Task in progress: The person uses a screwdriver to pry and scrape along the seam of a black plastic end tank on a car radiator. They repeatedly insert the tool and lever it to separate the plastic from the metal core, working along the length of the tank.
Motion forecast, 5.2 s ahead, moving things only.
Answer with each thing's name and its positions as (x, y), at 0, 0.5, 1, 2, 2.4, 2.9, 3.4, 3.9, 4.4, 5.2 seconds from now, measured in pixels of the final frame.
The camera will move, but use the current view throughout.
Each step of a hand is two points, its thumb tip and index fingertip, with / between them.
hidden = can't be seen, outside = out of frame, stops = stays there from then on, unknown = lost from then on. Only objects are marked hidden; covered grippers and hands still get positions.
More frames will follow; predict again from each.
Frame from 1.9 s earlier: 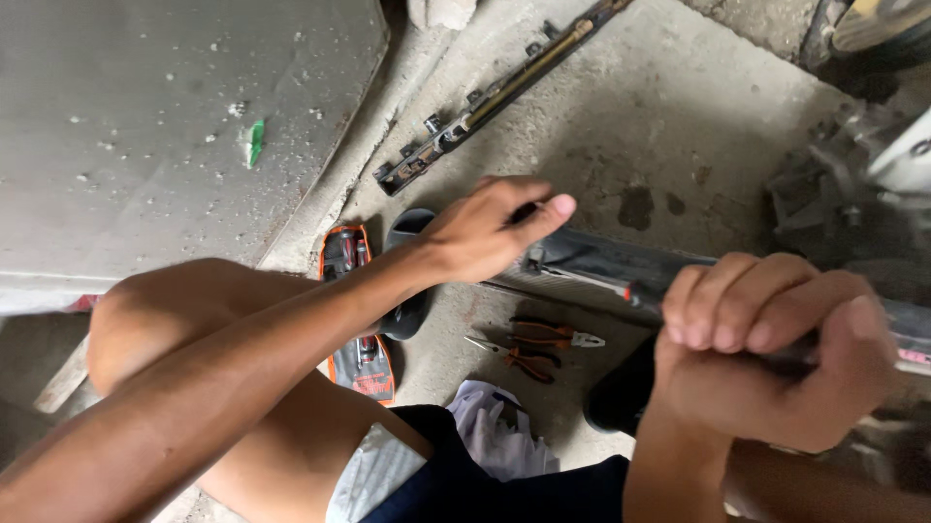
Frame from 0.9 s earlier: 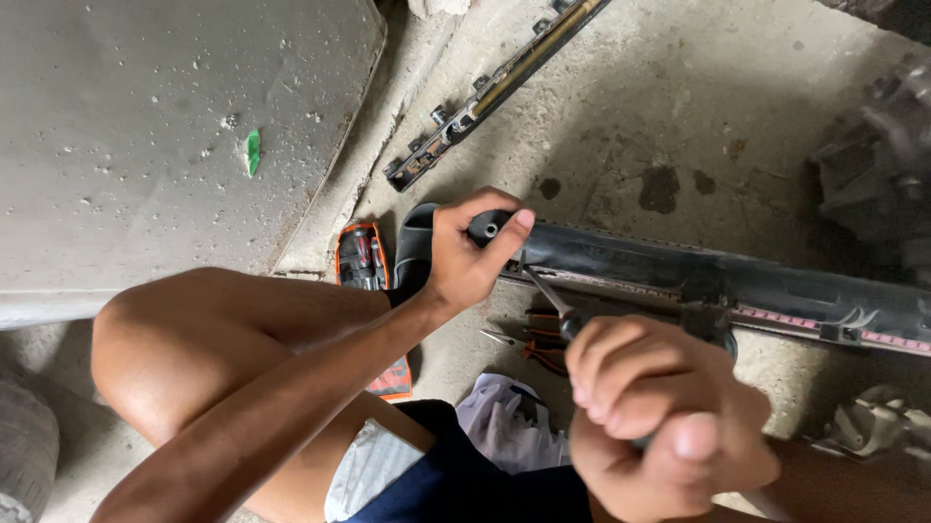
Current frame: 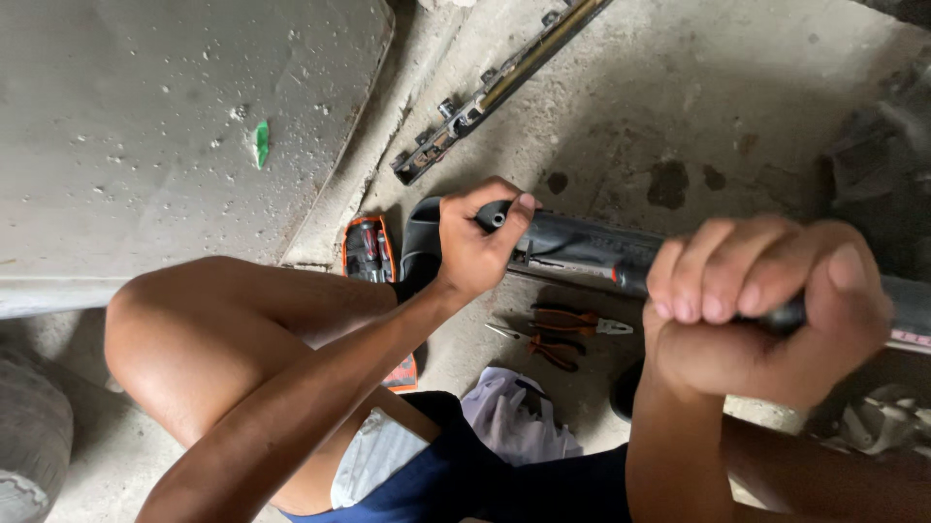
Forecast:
car radiator with black plastic tank: (706, 276) (726, 286) (749, 292) (731, 285) (759, 292) (747, 283) (731, 281) (751, 290) (770, 296) (761, 290)
screwdriver with red and black handle: (618, 275) (643, 289) (641, 312) (593, 251) (607, 267) (634, 259) (593, 223) (608, 232) (701, 364) (635, 233)
left hand: (528, 199)/(528, 209) (529, 209)/(532, 215) (535, 208)/(541, 216) (513, 210)/(515, 212) (524, 203)/(527, 210) (529, 197)/(530, 202) (527, 195)/(531, 202) (530, 203)/(535, 209) (539, 209)/(545, 216) (533, 201)/(540, 206)
right hand: (835, 249)/(756, 296) (847, 285)/(783, 341) (813, 348)/(683, 375) (573, 185)/(576, 261) (652, 205)/(603, 242) (624, 220)/(605, 278) (665, 99)/(629, 202) (708, 20)/(653, 142) (703, 326)/(673, 351) (773, 62)/(709, 154)

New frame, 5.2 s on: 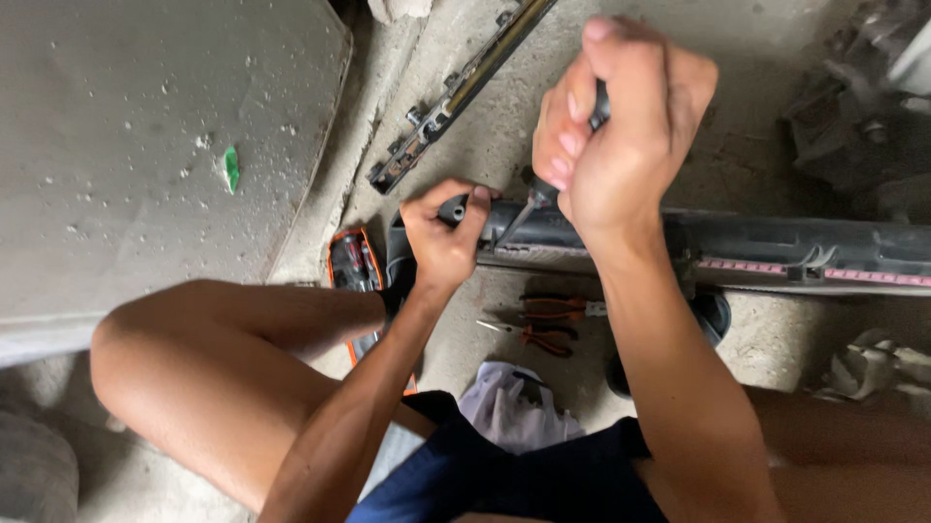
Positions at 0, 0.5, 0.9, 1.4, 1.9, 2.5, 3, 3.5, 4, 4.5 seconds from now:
car radiator with black plastic tank: (691, 241) (684, 244) (682, 237) (667, 226) (639, 200) (665, 215) (654, 224) (661, 229) (665, 226) (665, 208)
screwdriver with red and black handle: (541, 193) (571, 220) (599, 286) (599, 266) (605, 229) (610, 226) (601, 260) (607, 267) (595, 270) (605, 264)
left hand: (481, 186)/(488, 190) (476, 189)/(482, 194) (481, 190)/(489, 194) (481, 180)/(486, 188) (478, 169)/(482, 179) (481, 171)/(489, 180) (474, 182)/(480, 187) (478, 184)/(484, 189) (485, 180)/(490, 185) (489, 169)/(496, 177)
right hand: (620, 32)/(589, 117) (544, 158)/(567, 176) (626, 333)/(630, 267) (663, 313)/(620, 271) (652, 259)/(634, 200) (654, 255)/(666, 200) (626, 294)/(642, 241) (642, 308)/(646, 251) (629, 326)/(637, 264) (637, 316)/(639, 251)

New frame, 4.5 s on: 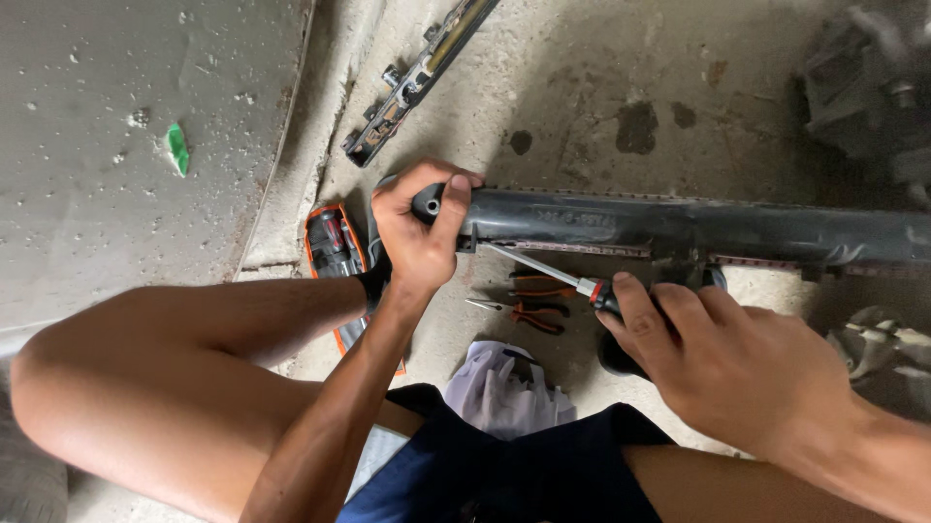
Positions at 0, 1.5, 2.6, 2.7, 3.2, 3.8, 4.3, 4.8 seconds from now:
car radiator with black plastic tank: (669, 230) (673, 219) (712, 238) (706, 227) (693, 207) (677, 213) (663, 224) (677, 247)
screwdriver with red and black handle: (596, 292) (618, 225) (598, 287) (602, 274) (602, 257) (607, 236) (619, 260) (625, 293)
left hand: (460, 177)/(469, 185) (460, 177)/(470, 182) (694, 248)/(640, 233) (686, 241)/(646, 219) (703, 211)/(624, 220) (699, 198)/(715, 194) (699, 189)/(677, 218) (506, 205)/(480, 218)
right hand: (631, 353)/(636, 280) (670, 252)/(734, 220) (623, 335)/(687, 282) (631, 320)/(690, 266) (639, 304)/(706, 250) (644, 274)/(707, 216) (637, 296)/(702, 261) (669, 340)/(692, 283)

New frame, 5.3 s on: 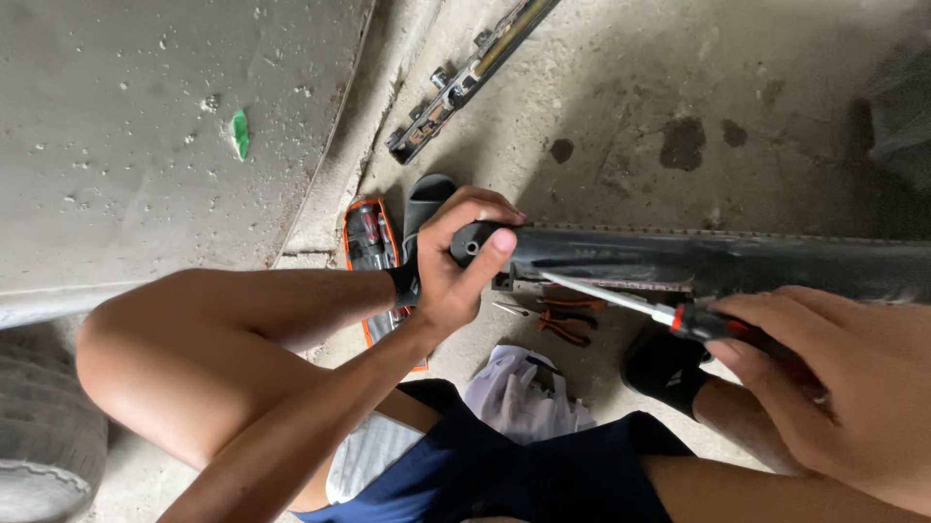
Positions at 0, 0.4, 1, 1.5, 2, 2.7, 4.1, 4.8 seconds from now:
car radiator with black plastic tank: (710, 266) (728, 242) (716, 231) (715, 222) (693, 220) (702, 229) (720, 200) (709, 202)
screwdriver with red and black handle: (678, 318) (663, 300) (655, 288) (641, 288) (643, 247) (648, 241) (649, 253) (653, 218)
left hand: (507, 236)/(513, 225) (519, 201)/(513, 207) (518, 188)/(514, 200) (515, 178)/(514, 191) (505, 181)/(508, 193) (514, 178)/(521, 187) (514, 138)/(522, 162) (515, 150)/(520, 172)
right hand: (724, 352)/(734, 321) (697, 351)/(713, 290) (695, 343)/(707, 283) (675, 343)/(695, 278) (692, 283)/(666, 244) (678, 275)/(758, 244) (656, 310)/(744, 264) (675, 256)/(770, 222)

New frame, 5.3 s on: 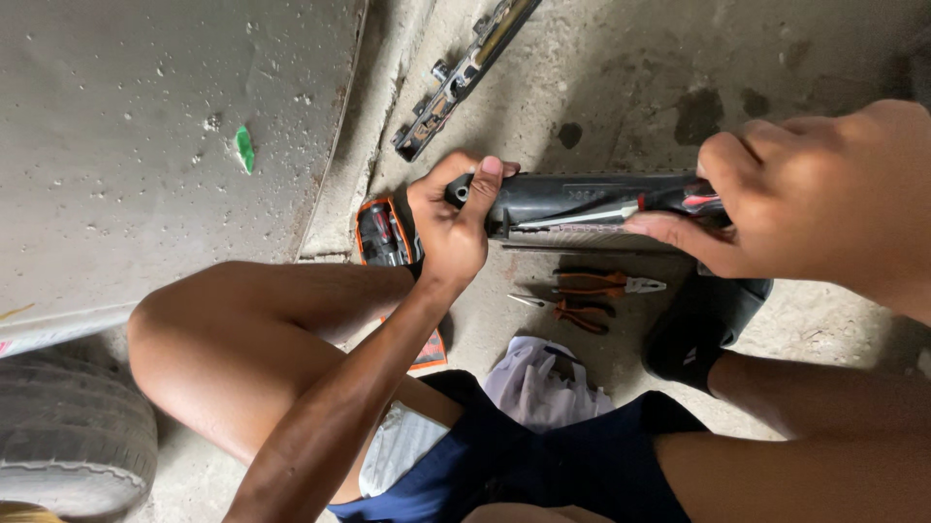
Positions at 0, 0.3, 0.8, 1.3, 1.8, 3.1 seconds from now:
car radiator with black plastic tank: (701, 203) (706, 214) (713, 202) (694, 198) (689, 192) (679, 197)
screwdriver with red and black handle: (642, 203) (644, 199) (637, 247) (640, 199) (643, 185) (634, 170)
left hand: (495, 159)/(506, 178) (497, 156)/(507, 174) (497, 153)/(507, 172) (495, 148)/(503, 169) (496, 141)/(505, 164) (490, 130)/(498, 154)
right hand: (669, 235)/(772, 196) (671, 222)/(775, 164) (664, 288)/(762, 256) (666, 229)/(768, 188) (666, 203)/(749, 170) (659, 195)/(730, 150)

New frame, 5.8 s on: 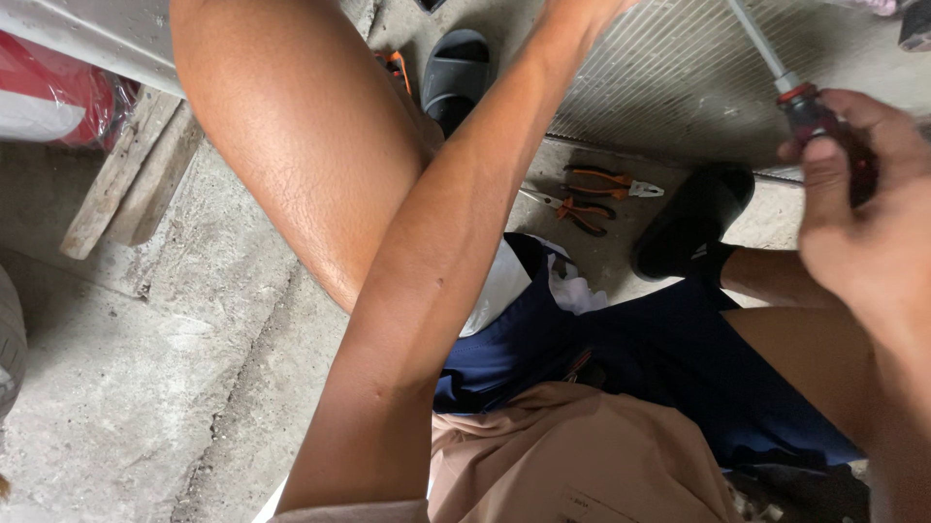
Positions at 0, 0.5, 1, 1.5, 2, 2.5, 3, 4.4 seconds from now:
screwdriver with red and black handle: (794, 93) (828, 73) outside outside outside outside outside outside
right hand: (819, 145)/(833, 113) (859, 131)/(891, 98) outside outside outside outside outside unknown

